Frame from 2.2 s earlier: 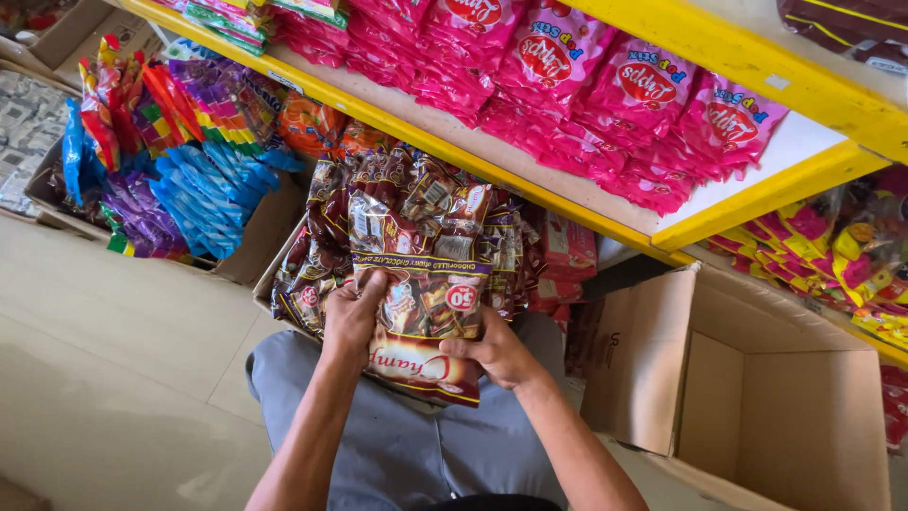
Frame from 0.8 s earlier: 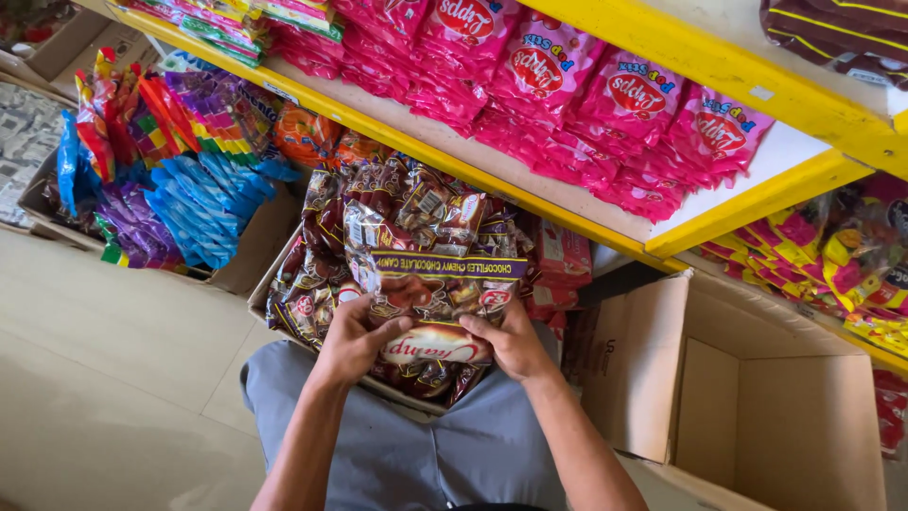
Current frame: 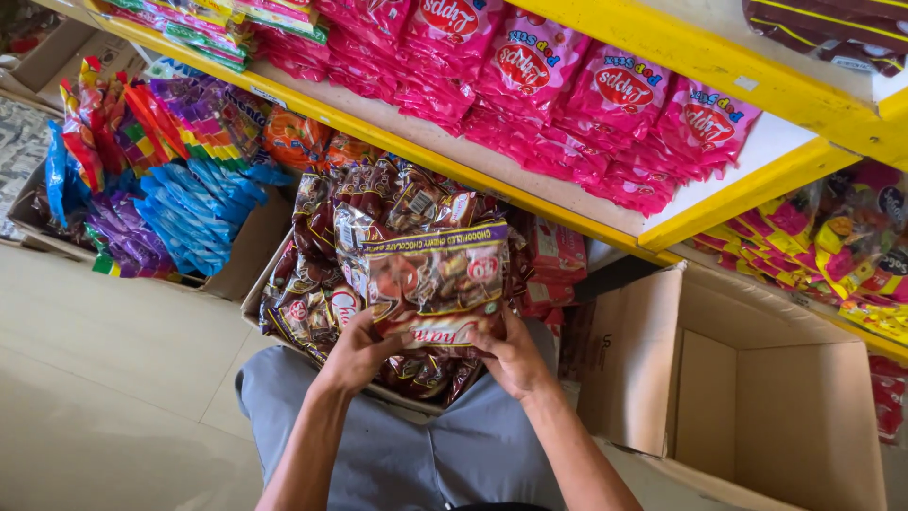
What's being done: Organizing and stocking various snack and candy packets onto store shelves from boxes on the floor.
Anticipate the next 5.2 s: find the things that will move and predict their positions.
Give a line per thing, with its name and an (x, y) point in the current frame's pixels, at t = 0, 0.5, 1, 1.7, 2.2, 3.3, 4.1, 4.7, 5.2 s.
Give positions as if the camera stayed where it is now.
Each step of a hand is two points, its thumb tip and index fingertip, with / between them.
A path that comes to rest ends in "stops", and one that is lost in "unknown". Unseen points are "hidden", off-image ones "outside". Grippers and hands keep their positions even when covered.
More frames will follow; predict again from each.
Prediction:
maroon Champi candy bag: (436, 288) (454, 274) (697, 115) outside outside outside hidden hidden hidden
maroon Champi candy bag: (352, 241) (352, 241) (352, 241) (352, 241) (352, 241) (352, 241) (352, 241) (352, 241) (366, 274)
left hand: (412, 337)/(417, 316) (424, 311)/(428, 294) (606, 174)/(605, 96) outside outside outside (581, 137)/(579, 120) (391, 244)/(384, 228) (335, 288)/(349, 291)
right hand: (473, 336)/(474, 305) (491, 322)/(491, 298) (703, 208)/(725, 184) outside (890, 57)/outside (849, 101)/(899, 80) (601, 235)/(598, 225) (422, 280)/(433, 252) (387, 292)/(384, 275)

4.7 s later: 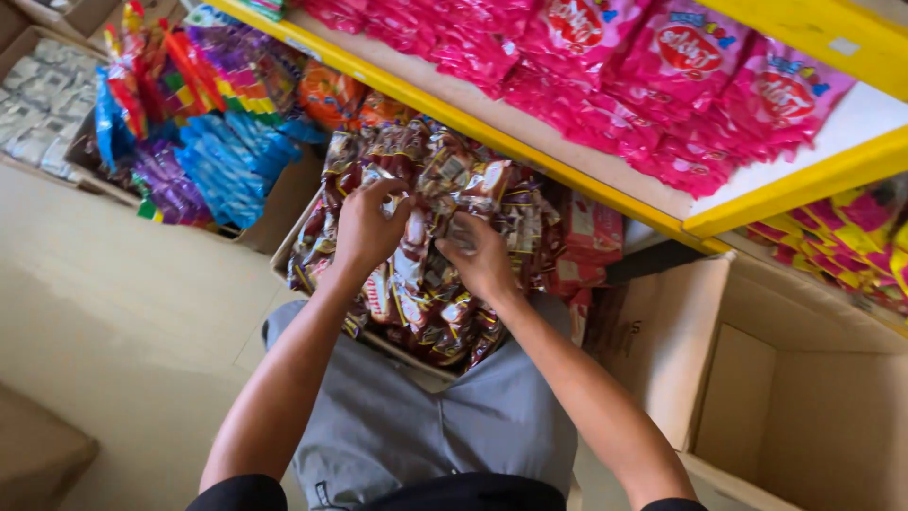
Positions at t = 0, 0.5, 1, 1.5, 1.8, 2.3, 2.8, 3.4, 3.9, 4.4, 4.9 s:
maroon Champi candy bag: (411, 244) (365, 235) (328, 292) (392, 297) (406, 304) (429, 278) (434, 323) (460, 314) (450, 296) (456, 284) (491, 271)
left hand: (411, 203)/(404, 187) (353, 244)/(367, 250) (339, 303)/(350, 297) (388, 299)/(391, 287) (380, 266)/(403, 273) (406, 279)/(423, 284) (414, 280)/(425, 287) (435, 313)/(446, 309) (429, 319)/(438, 308) (428, 312)/(432, 298) (429, 303)/(424, 274)
right hand: (439, 244)/(453, 217) (404, 253)/(402, 236) (363, 362)/(363, 335) (429, 308)/(427, 288) (440, 314)/(434, 298) (460, 302)/(457, 278) (482, 316)/(464, 306) (507, 280)/(496, 273) (485, 332)/(485, 305) (503, 336)/(501, 304) (518, 319)/(525, 294)

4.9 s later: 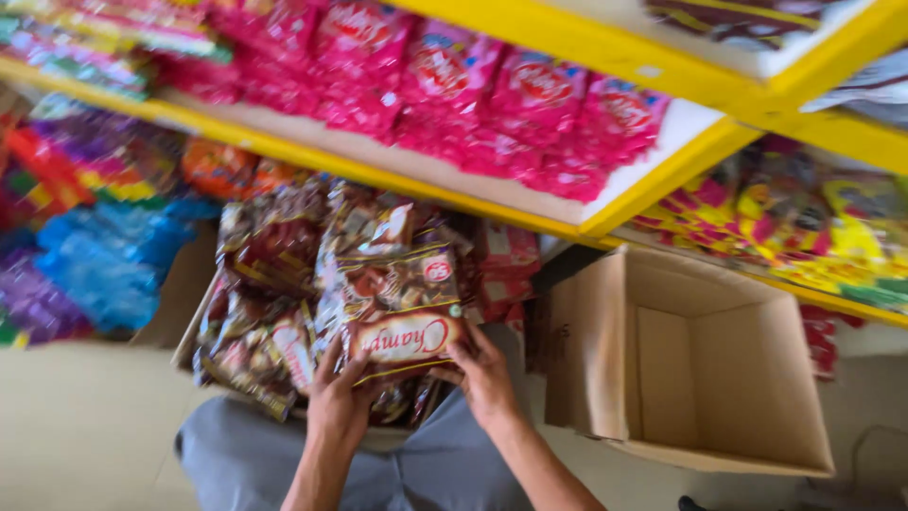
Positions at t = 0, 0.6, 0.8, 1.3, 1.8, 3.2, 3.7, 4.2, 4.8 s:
maroon Champi candy bag: (404, 312) (585, 120) outside outside outside hidden hidden hidden hidden
maroon Champi candy bag: (369, 224) (369, 224) (369, 224) (369, 224) (369, 224) (369, 224) (369, 224) (374, 257) (332, 363)
left hand: (363, 355)/(352, 328) (510, 152)/(505, 123) (601, 20)/outside outside outside (585, 2)/outside (411, 213)/(402, 215) (342, 289)/(346, 293) (310, 367)/(313, 351)
right hand: (452, 344)/(453, 317) (632, 186)/(649, 152) (753, 58)/(789, 13) outside outside (624, 75)/(651, 32) (435, 245)/(448, 226) (392, 256)/(405, 245) (356, 423)/(348, 391)

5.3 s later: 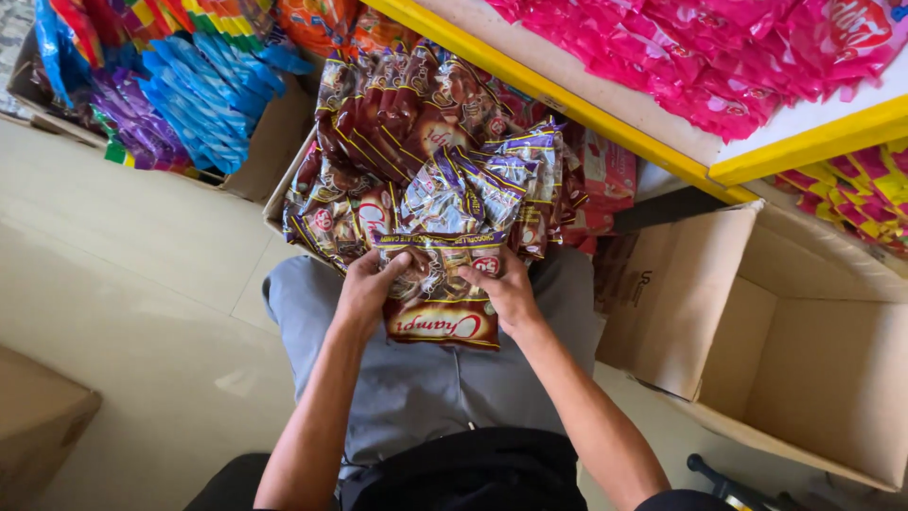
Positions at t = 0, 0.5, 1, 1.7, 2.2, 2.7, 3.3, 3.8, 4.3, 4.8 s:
maroon Champi candy bag: (443, 290) (451, 286) (462, 269) (468, 304) (469, 282) (466, 297) (466, 312) (472, 272) (473, 254) (530, 242)
left hand: (404, 256)/(414, 255) (397, 234)/(418, 243) (431, 257)/(437, 258) (427, 250)/(439, 252) (445, 281)/(444, 270) (415, 251)/(433, 261) (429, 260)/(449, 267) (431, 264)/(435, 250) (441, 274)/(439, 263) (498, 252)/(505, 225)
right hand: (460, 273)/(464, 247) (478, 319)/(472, 287) (488, 301)/(489, 270) (492, 292)/(492, 274) (503, 288)/(500, 261) (487, 328)/(479, 300) (490, 294)/(476, 289) (492, 305)/(497, 272) (510, 295)/(507, 276) (585, 277)/(587, 254)

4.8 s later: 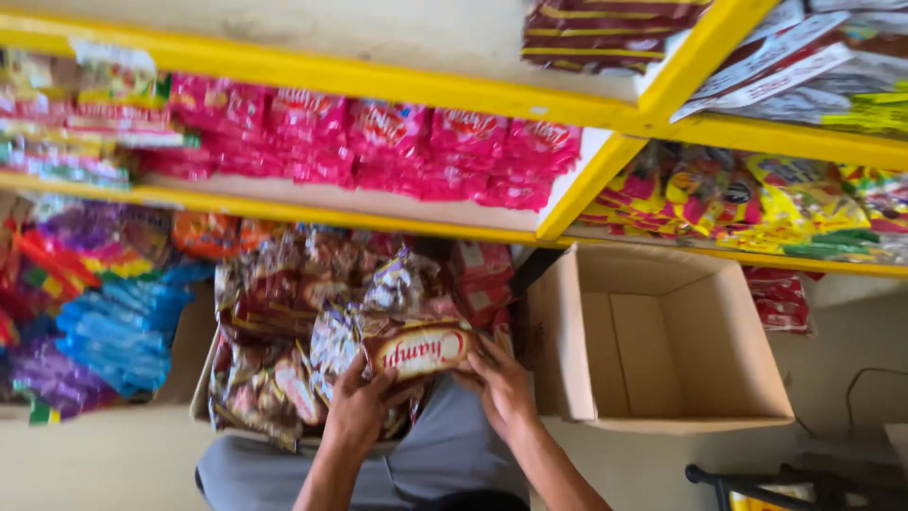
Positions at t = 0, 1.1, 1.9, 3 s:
maroon Champi candy bag: (416, 348) outside outside outside
left hand: (389, 370)/(388, 344) outside outside (519, 2)/outside
right hand: (474, 355)/(472, 334) (632, 23)/(636, 20) outside/(617, 2) (584, 47)/(580, 45)

